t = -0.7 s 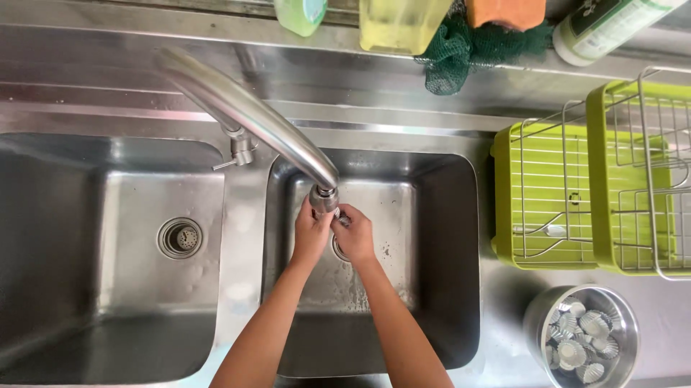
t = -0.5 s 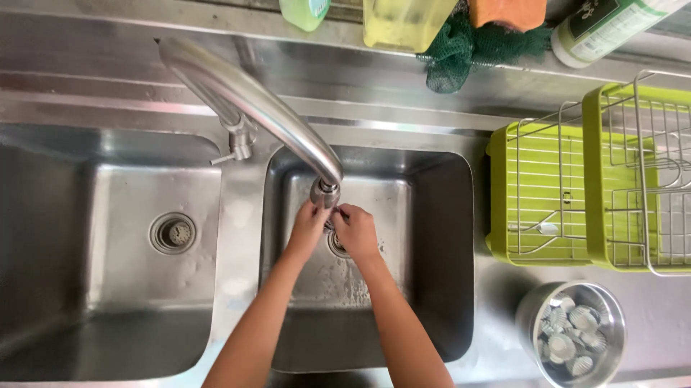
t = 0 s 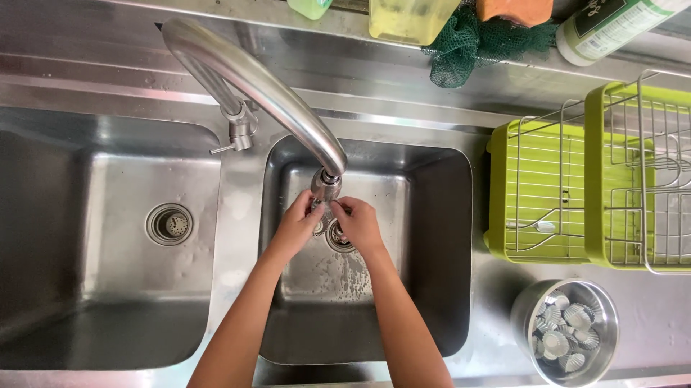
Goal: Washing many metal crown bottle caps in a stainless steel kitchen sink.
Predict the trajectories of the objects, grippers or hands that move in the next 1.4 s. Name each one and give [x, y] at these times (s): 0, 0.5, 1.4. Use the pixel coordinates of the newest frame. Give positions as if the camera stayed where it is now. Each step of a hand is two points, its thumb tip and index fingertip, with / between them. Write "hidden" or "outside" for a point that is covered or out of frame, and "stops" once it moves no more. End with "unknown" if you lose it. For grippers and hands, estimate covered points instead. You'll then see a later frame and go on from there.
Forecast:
small fluted metal cap: [322, 207] [307, 209] [308, 208]
left hand: [324, 207]/[321, 200] [325, 206]/[321, 188] [306, 203]/[304, 204]

